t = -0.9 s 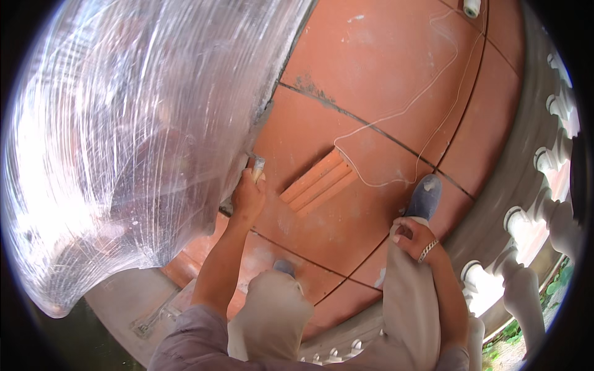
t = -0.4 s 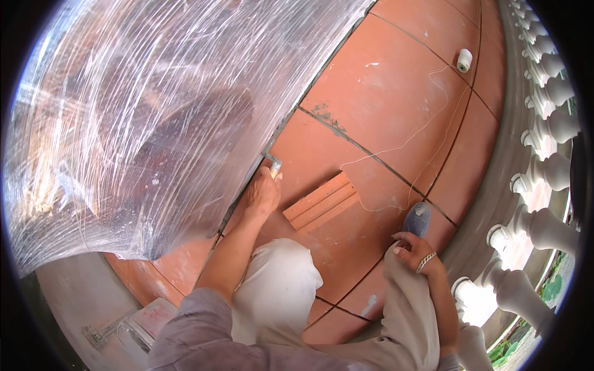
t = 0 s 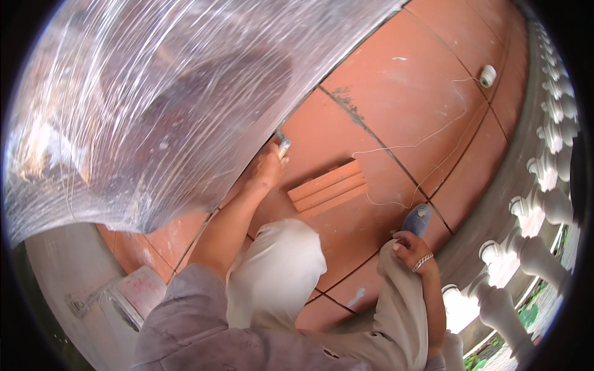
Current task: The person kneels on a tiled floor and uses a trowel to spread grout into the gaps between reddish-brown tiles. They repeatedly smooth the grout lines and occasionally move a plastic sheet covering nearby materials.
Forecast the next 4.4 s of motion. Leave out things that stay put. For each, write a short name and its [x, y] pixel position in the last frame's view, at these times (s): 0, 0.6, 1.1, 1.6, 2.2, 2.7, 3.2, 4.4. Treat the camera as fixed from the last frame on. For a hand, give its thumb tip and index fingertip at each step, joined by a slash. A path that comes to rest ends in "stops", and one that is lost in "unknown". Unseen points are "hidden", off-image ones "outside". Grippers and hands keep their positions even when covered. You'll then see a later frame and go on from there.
small trowel with wooden handle: [283, 146] [253, 184] [215, 225] [222, 216] [229, 205] [235, 199] [260, 170] [287, 137]
left hand: [286, 161]/[274, 153] [257, 195]/[248, 180] [221, 233]/[212, 217] [226, 222]/[220, 211] [235, 212]/[227, 201] [241, 207]/[231, 198] [265, 182]/[255, 171] [291, 149]/[279, 139]
right hand: [395, 247]/[396, 237] [395, 248]/[399, 244] [393, 251]/[396, 247] stops

